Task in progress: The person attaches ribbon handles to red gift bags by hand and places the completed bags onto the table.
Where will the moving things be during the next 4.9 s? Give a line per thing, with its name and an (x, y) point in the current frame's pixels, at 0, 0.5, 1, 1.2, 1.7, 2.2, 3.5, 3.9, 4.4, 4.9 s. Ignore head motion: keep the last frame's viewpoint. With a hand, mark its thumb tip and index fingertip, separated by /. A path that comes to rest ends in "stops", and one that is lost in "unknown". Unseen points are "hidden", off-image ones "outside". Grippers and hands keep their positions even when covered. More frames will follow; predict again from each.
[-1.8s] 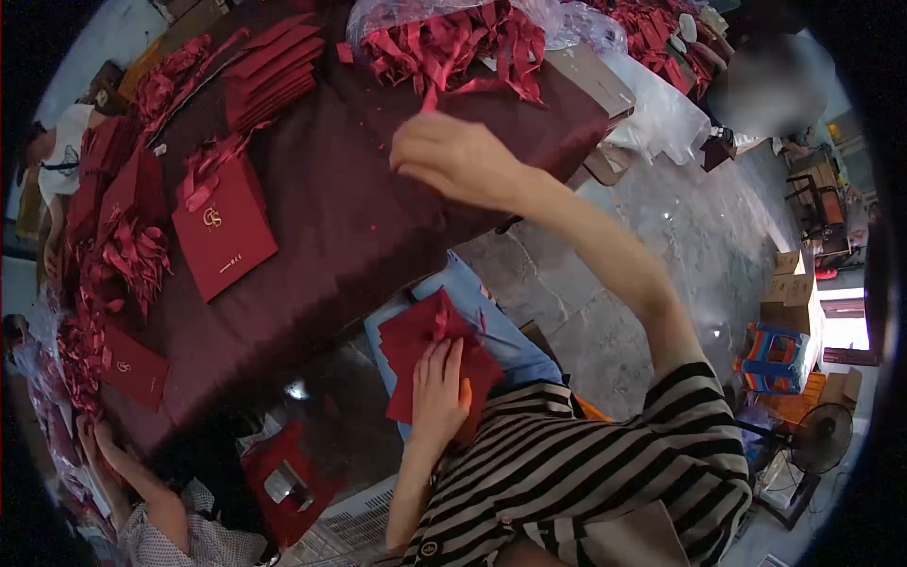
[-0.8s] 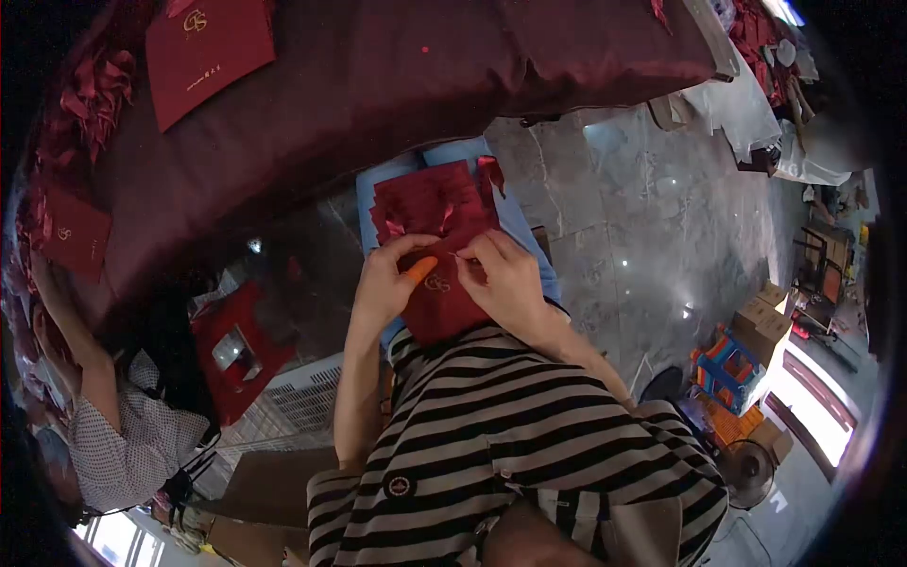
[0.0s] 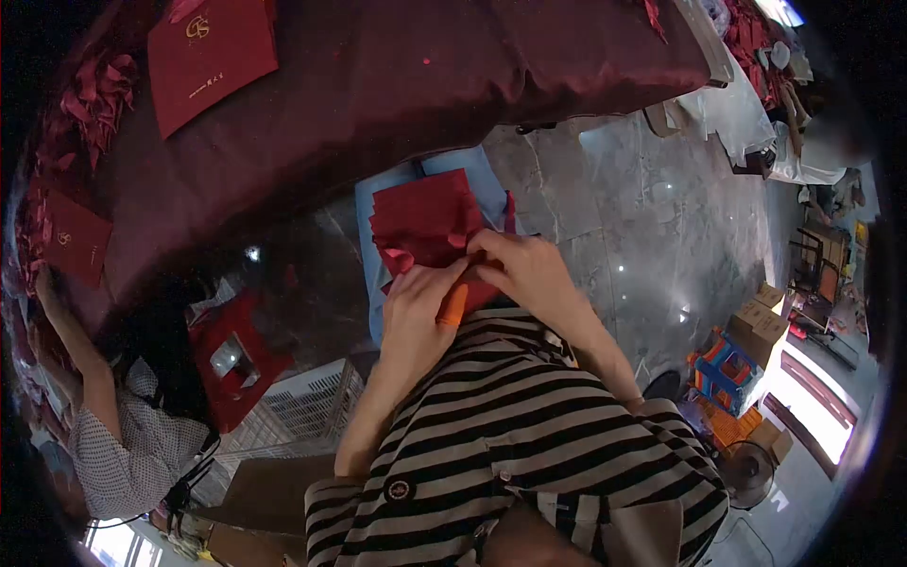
red gift bag with gold logo: (465, 289) (443, 299) (458, 297) (456, 291) (459, 283) (456, 286) (461, 289) (473, 284) (478, 286) (484, 290)
red satin ribbon: (509, 213) (514, 233) (521, 239) (525, 235) (570, 251) (554, 253) (471, 291) (494, 294) (521, 291) (526, 282)
left hand: (457, 289)/(462, 264) (450, 270)/(447, 261) (461, 273)/(458, 267) (437, 253)/(439, 240) (429, 248)/(423, 228) (423, 278)/(420, 250) (440, 295)/(432, 272) (455, 293)/(463, 281) (482, 292)/(457, 256) (482, 309)/(471, 256)
right hand: (479, 272)/(481, 249) (469, 297)/(476, 283) (479, 303)/(488, 277) (487, 299)/(487, 253) (678, 278)/(644, 249) (665, 237)/(648, 232) (450, 223)/(459, 212) (465, 271)/(466, 267) (502, 283)/(499, 284) (520, 276)/(516, 265)

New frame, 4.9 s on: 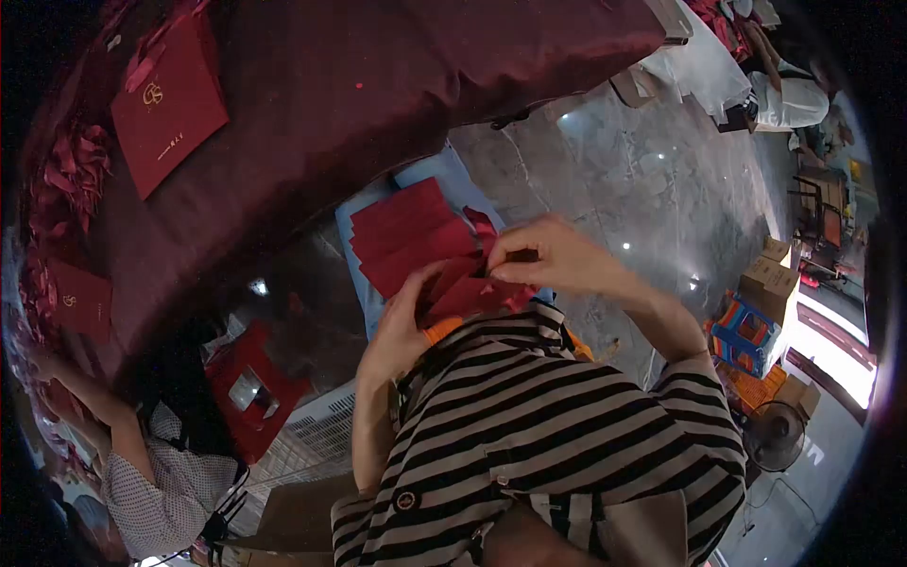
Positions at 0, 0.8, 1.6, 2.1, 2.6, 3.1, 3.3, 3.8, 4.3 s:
red gift bag with gold logo: (468, 295) (301, 244) (165, 102) (165, 116) stops
red gift bag with gold logo: hidden hidden (431, 284) (445, 274) (439, 281) (437, 283) (442, 287) (457, 285) (435, 294)
red satin ribbon: (496, 283) (230, 188) (139, 68) stops
red satin ribbon: hidden outside (708, 2) (503, 243) (492, 266) (503, 238) (498, 234) (520, 232) (513, 237)
left hand: (465, 315)/(446, 264) (256, 330)/(159, 259) (165, 147)/(134, 123) (429, 246)/(419, 215) (417, 262)/(415, 241) (419, 265)/(422, 244) (428, 268)/(429, 248) (439, 286)/(444, 265) (429, 283)/(434, 269)
right hand: (495, 277)/(491, 266) outside unknown

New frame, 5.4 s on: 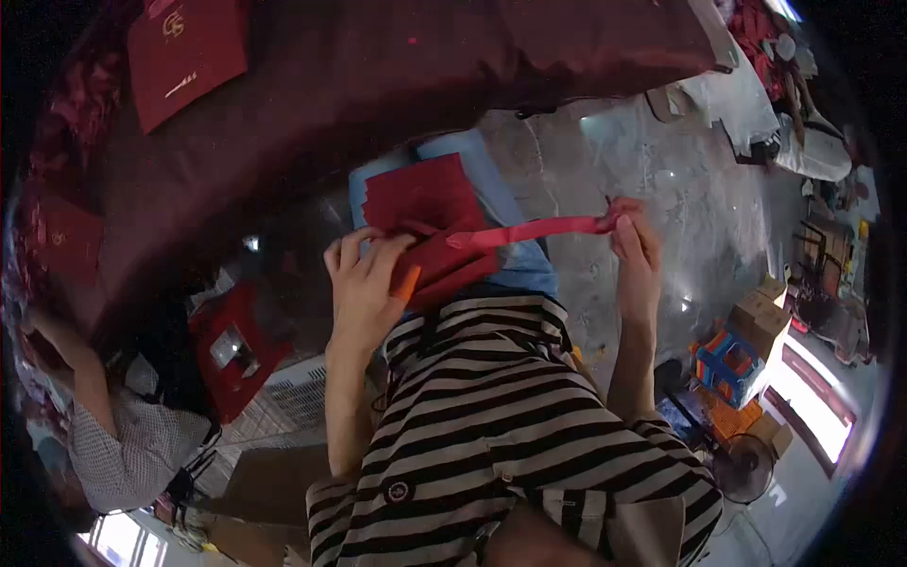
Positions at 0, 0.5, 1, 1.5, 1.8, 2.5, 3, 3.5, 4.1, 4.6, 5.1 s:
red gift bag with gold logo: (444, 265) (410, 268) (407, 279) (408, 282) (413, 280) (447, 278) (463, 281) (499, 282) (448, 262) (449, 255) (442, 281)
red satin ribbon: (539, 228) (457, 234) (455, 237) (455, 234) (460, 233) (463, 286) (493, 279) (532, 226) (448, 207) (424, 195) (406, 218)
red satin ribbon: hidden hidden hidden hidden hidden hidden hidden hidden outside (744, 65) (530, 250)
left hand: (410, 270)/(408, 236) (390, 277)/(390, 245) (386, 273)/(380, 244) (394, 274)/(392, 250) (400, 274)/(397, 248) (431, 281)/(433, 267) (464, 279)/(436, 254) (469, 303)/(476, 282) (474, 275)/(460, 214) (439, 249)/(437, 204) (423, 252)/(423, 230)
right hand: (623, 220)/(605, 220) (418, 269)/(423, 258) (408, 272)/(417, 268) (408, 272)/(415, 265) (409, 268)/(416, 254) (444, 252)/(444, 244) (473, 269)/(472, 259) (563, 178)/(547, 179) outside (775, 171)/(769, 119) (497, 260)/(486, 243)

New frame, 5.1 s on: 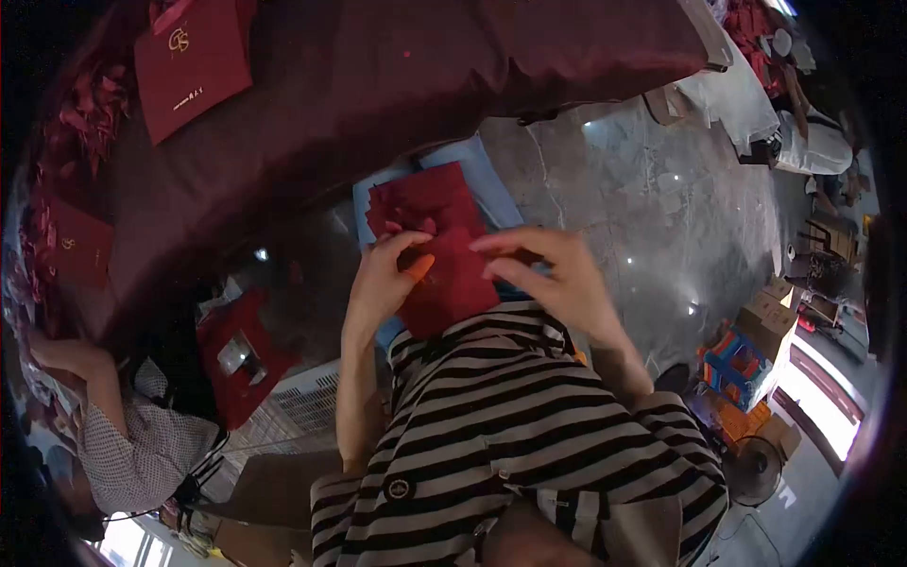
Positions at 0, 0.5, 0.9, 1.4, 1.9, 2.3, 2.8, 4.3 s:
red gift bag with gold logo: (445, 288) (433, 291) (435, 294) (445, 289) (440, 292) (445, 283) (444, 285) (421, 293)
red satin ribbon: (408, 227) (404, 228) (402, 224) (411, 229) (421, 224) (433, 231) (441, 223) (410, 235)
red satin ribbon: (527, 255) (529, 246) (523, 241) (516, 230) (518, 241) (494, 291) (536, 235) (466, 245)
left hand: (425, 259)/(426, 238) (421, 262)/(422, 238) (427, 264)/(427, 239) (432, 278)/(440, 251) (445, 268)/(447, 260) (407, 239)/(411, 220) (418, 263)/(422, 238) (396, 291)/(400, 267)
right hand: (495, 265)/(484, 248) (451, 257)/(455, 247) (453, 255)/(457, 249) (456, 262)/(463, 244) (460, 297)/(471, 268) (582, 361)/(517, 320) (664, 238)/(640, 205) (415, 288)/(429, 279)

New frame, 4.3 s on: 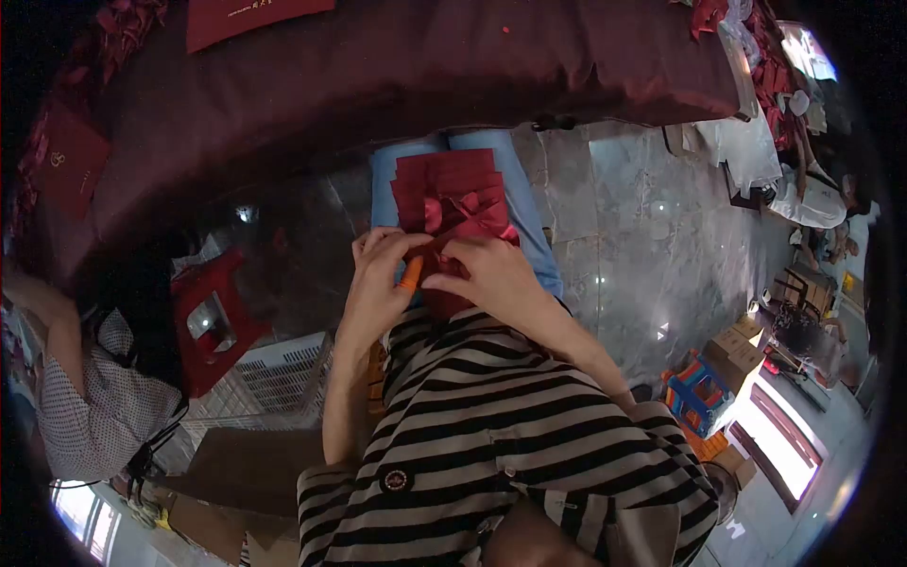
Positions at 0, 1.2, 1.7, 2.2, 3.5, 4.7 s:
red gift bag with gold logo: (449, 269) (484, 264) (505, 276) (524, 268) (251, 5) (251, 5)
red satin ribbon: (442, 208) (460, 214) (499, 207) (568, 212) hidden hidden
red satin ribbon: (496, 230) (494, 283) (521, 280) (570, 229) outside outside
left hand: (416, 265)/(426, 240) (462, 262)/(465, 248) (488, 286)/(509, 274) (492, 295)/(499, 249) (321, 93)/(312, 51) (479, 235)/(472, 195)
right hand: (439, 264)/(454, 257) (485, 235)/(479, 224) (500, 260)/(501, 247) (612, 197)/(602, 204) (758, 244)/(755, 221) unknown

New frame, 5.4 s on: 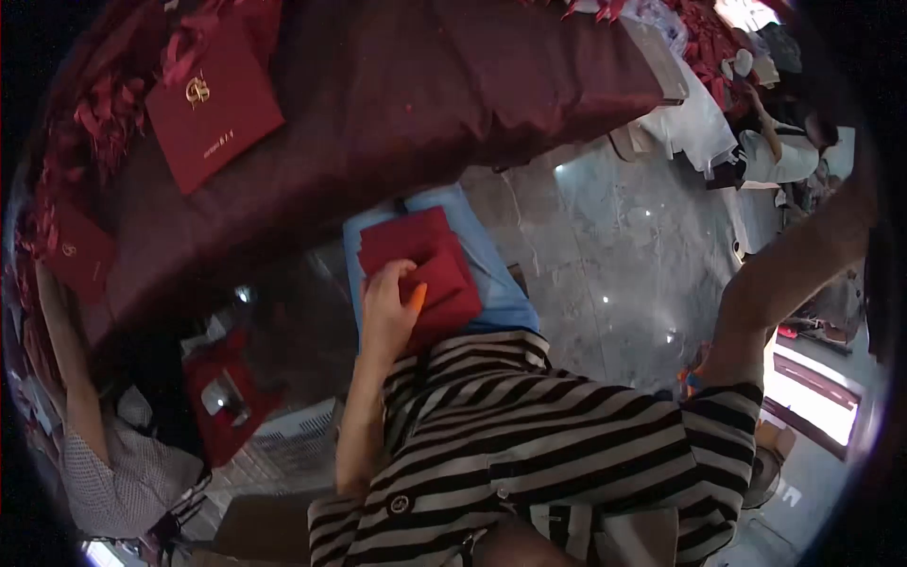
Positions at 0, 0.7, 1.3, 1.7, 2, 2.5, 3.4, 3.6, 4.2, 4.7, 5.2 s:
red gift bag with gold logo: (437, 296) (418, 306) (430, 302) (435, 304) (434, 308) (433, 299) (434, 309) (433, 313) (428, 295) (430, 299) (405, 305)
red satin ribbon: hidden (495, 267) (496, 266) (495, 259) (497, 266) (490, 257) (496, 266) (495, 263) (526, 276) (498, 321) (434, 275)
left hand: (423, 286)/(410, 264) (413, 286)/(409, 269) (419, 295)/(420, 272) (421, 301)/(423, 286) (419, 305)/(421, 292) (416, 305)/(419, 287) (430, 295)/(441, 286) (427, 286)/(435, 277) (400, 265)/(390, 241) (402, 313)/(410, 282) (384, 310)/(379, 284)
right hand: (826, 205)/(814, 174) (439, 283)/(440, 279) (435, 284)/(447, 281) (446, 289)/(455, 291) (438, 294)/(450, 292) (446, 290)/(441, 270) (456, 303)/(455, 285) (460, 316)/(464, 293) (653, 290)/(604, 272) (515, 296)/(511, 298) (408, 313)/(410, 307)

